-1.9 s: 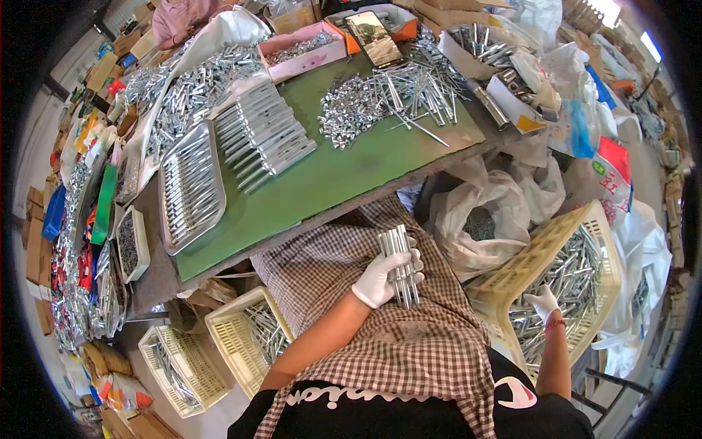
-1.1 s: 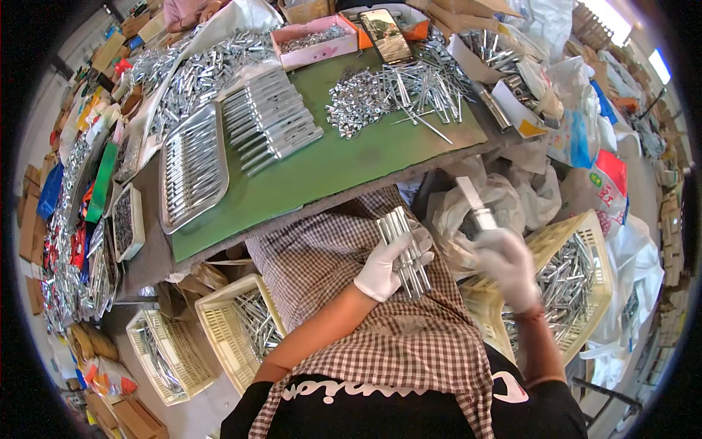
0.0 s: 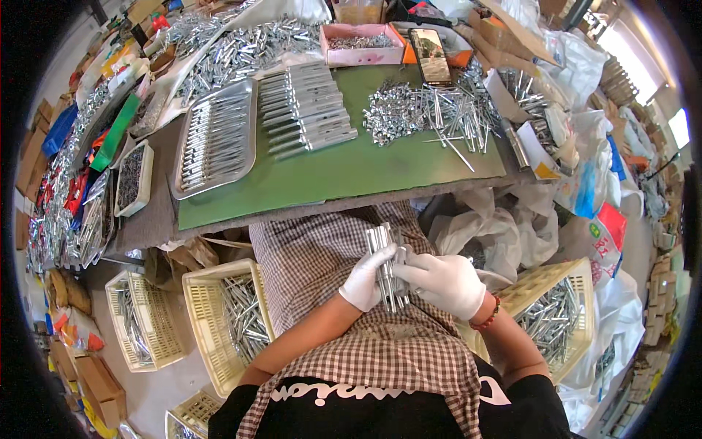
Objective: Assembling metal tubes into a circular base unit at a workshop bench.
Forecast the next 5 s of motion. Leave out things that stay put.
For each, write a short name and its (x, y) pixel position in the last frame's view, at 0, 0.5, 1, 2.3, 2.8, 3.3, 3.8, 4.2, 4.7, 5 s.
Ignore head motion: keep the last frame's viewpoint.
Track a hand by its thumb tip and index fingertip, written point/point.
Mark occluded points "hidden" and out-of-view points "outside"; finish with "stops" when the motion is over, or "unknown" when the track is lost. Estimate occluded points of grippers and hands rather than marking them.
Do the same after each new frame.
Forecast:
bundle of silver metal tubes: (388, 268) (397, 271) (382, 259) (389, 268) (376, 262) (386, 132) (379, 145) (375, 148) (274, 157) (262, 184)
left hand: (392, 247)/(403, 247) (404, 258)/(412, 249) (378, 242)/(392, 239) (387, 245)/(401, 246) (366, 240)/(384, 234) (407, 157)/(362, 88) (388, 160)/(352, 112) (389, 182)/(345, 110) (234, 162)/(262, 144) (231, 177)/(245, 178)
right hand: (415, 282)/(400, 271) (424, 234)/(420, 221) (392, 304)/(381, 275) (580, 261)/(581, 249) (394, 317)/(382, 291) (369, 176)/(394, 76) (351, 151)/(353, 128) (366, 129)/(368, 114) (255, 150)/(240, 86) (218, 96)/(214, 97)

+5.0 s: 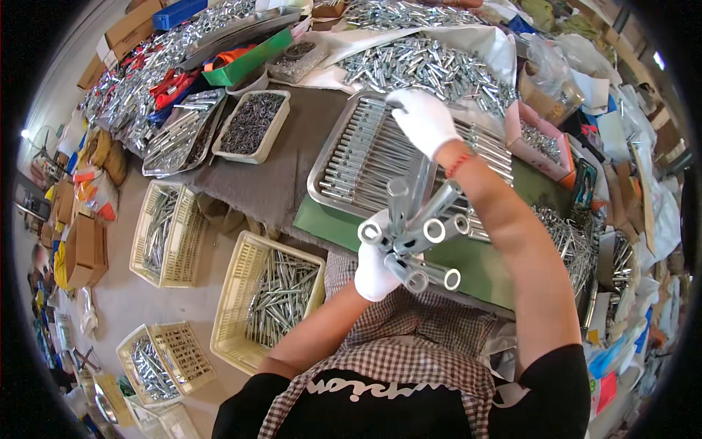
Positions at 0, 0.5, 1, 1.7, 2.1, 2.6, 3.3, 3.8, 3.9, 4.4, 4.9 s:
bundle of silver metal tubes: (411, 238) (389, 245) (411, 252) (393, 248) (416, 257) (419, 264) (431, 269) (422, 266) (411, 264) (382, 255) (369, 249)
thin metal rod with thick end: hidden hidden (540, 135) (518, 183) (481, 188) (452, 207) hidden hidden hidden (483, 254) (482, 253)
left hand: (382, 209)/(397, 221) (365, 218)/(382, 218) (389, 216)/(400, 229) (368, 219)/(387, 227) (416, 245)/(419, 231) (424, 262)/(423, 236) (424, 267)/(425, 231) (422, 264)/(416, 232) (415, 266)/(405, 227) (369, 216)/(366, 229) (357, 215)/(360, 231)
right hand: (401, 108)/(393, 103) (376, 99)/(375, 96) (535, 126)/(522, 89) (478, 191)/(474, 159) (484, 203)/(482, 174) (470, 228)/(459, 201) (368, 197)/(371, 193) (382, 197)/(389, 193) (414, 203)/(420, 201) (498, 266)/(501, 263) (477, 261)/(485, 253)

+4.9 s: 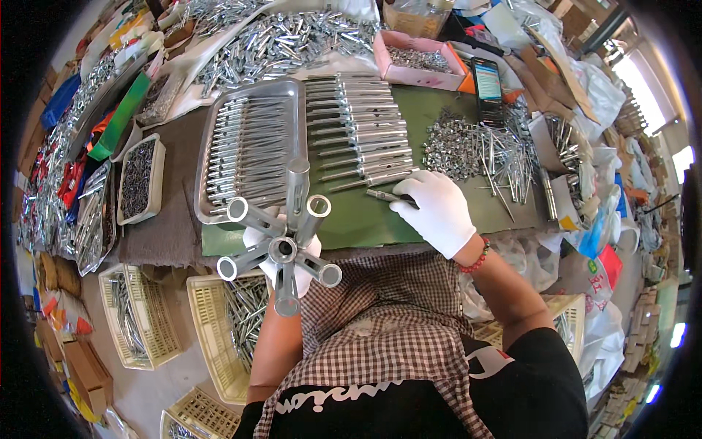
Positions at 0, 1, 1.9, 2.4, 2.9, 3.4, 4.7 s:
bundle of silver metal tubes: (283, 244) (354, 232) (344, 228) (311, 225) (307, 222) (316, 228) (333, 214)
thin metal rod with thick end: hidden hidden (237, 187) (379, 71) (343, 153) (345, 164) hidden
left hand: (256, 218)/(265, 231) (318, 227)/(320, 205) (336, 230)/(321, 206) (272, 217)/(304, 195) (284, 214)/(289, 209) (283, 218)/(300, 206) (339, 229)/(308, 196)
right hand: (398, 205)/(403, 194) (299, 162)/(298, 156) (243, 184)/(241, 173) (382, 66)/(357, 44) (341, 175)/(324, 148) (347, 183)/(332, 159) (245, 188)/(243, 174)

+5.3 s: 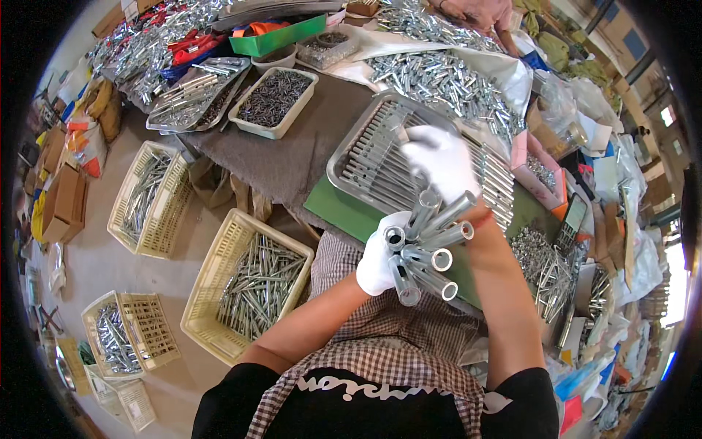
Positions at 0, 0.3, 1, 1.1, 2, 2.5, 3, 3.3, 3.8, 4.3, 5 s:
bundle of silver metal tubes: (424, 244) (428, 245) (427, 253) (434, 257) (440, 261) (407, 238) (409, 232) (414, 230) (424, 233) (428, 238) (430, 238)
thin metal rod with thick end: (404, 137) (495, 128) (499, 179) (482, 188) hidden hidden hidden hidden hidden hidden hidden
thin metal rod with thick end: hidden hidden hidden hidden hidden hidden (446, 135) (514, 146) hidden hidden hidden
thin metal rod with thick end: hidden hidden hidden hidden hidden hidden hidden hidden (546, 196) (506, 228) hidden
left hand: (424, 257)/(421, 228) (423, 260)/(414, 221) (423, 259)/(420, 222) (423, 259)/(421, 224) (429, 263)/(429, 227) (385, 219)/(403, 214) (394, 216)/(401, 220) (404, 226)/(406, 227) (403, 213)/(407, 224) (410, 227)/(413, 220) (425, 256)/(413, 218)
right hand: (411, 148)/(407, 140) (512, 127)/(509, 112) (504, 190)/(513, 125) (481, 198)/(481, 143) (466, 215)/(447, 186) (365, 201)/(371, 184) (451, 132)/(447, 116) (536, 136)/(530, 107) (555, 193)/(559, 126) (503, 237)/(517, 155) (490, 137)/(475, 127)

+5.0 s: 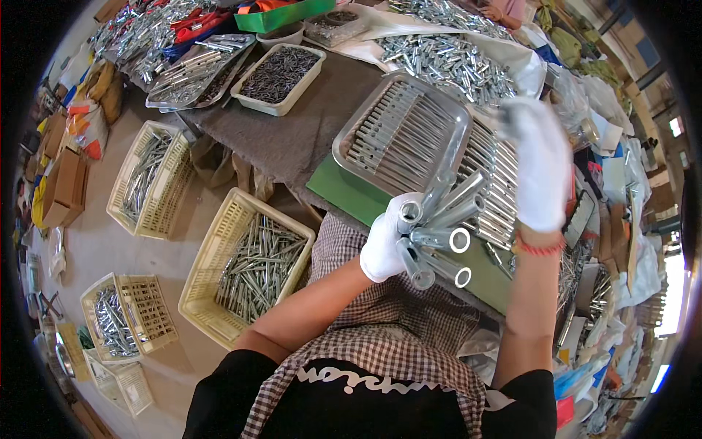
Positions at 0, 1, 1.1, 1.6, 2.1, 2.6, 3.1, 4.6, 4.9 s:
bundle of silver metal tubes: (437, 225) (447, 228) (444, 229) (439, 234) (450, 231) (428, 218) (430, 211) (430, 201) (434, 198)
thin metal rod with thick end: hidden (543, 147) (517, 159) (467, 191) hidden hidden hidden hidden hidden
left hand: (430, 244)/(420, 204) (431, 238)/(428, 201) (430, 238)/(429, 201) (434, 239)/(430, 201) (434, 245)/(431, 204) (419, 233)/(413, 199) (425, 231)/(418, 195) (434, 220)/(417, 190) (434, 223)/(422, 192)
right hand: (505, 123)/(489, 112) (550, 136)/(552, 80) (511, 174)/(519, 101) (460, 208)/(454, 176) (481, 137)/(465, 111) (385, 146)/(391, 135) (389, 144)/(392, 130) (471, 247)/(480, 212) (579, 179)/(560, 158)

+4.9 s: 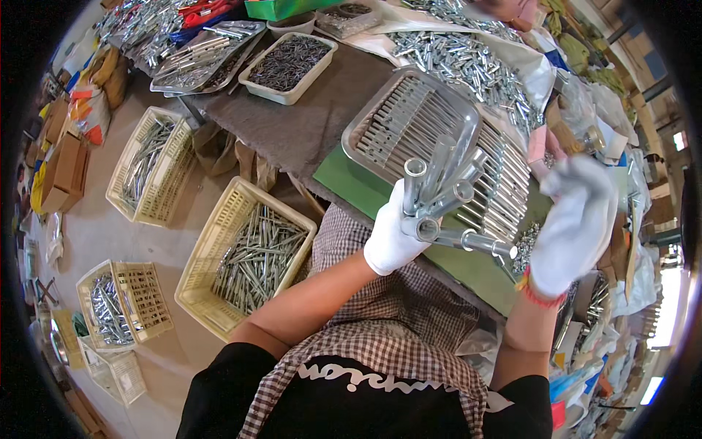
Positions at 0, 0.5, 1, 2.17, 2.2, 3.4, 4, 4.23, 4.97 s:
bundle of silver metal tubes: (439, 195) (418, 187) (425, 173) (434, 194) (435, 194) (424, 179) (391, 175) (387, 175) (383, 185)
thin metal rod with thick end: (500, 260) (500, 260) (500, 260) (500, 260) (500, 260) (500, 260) (500, 260) (500, 260) (530, 264)
thin metal rod with thick end: (489, 245) (461, 226) (458, 190) hidden hidden (486, 204) hidden hidden hidden
left hand: (438, 221)/(427, 189) (432, 209)/(422, 192) (431, 210)/(412, 171) (446, 223)/(431, 182) (445, 224)/(431, 183) (433, 213)/(422, 180) (407, 209)/(401, 190) (404, 207)/(396, 198) (401, 212)/(386, 184)
right hand: (587, 183)/(569, 162) (400, 136)/(401, 130) (447, 105)/(451, 90) (476, 222)/(470, 198) (474, 223)/(468, 200) (475, 224)/(488, 183) (534, 244)/(536, 238) (514, 254)/(518, 252) (554, 269)/(550, 251)

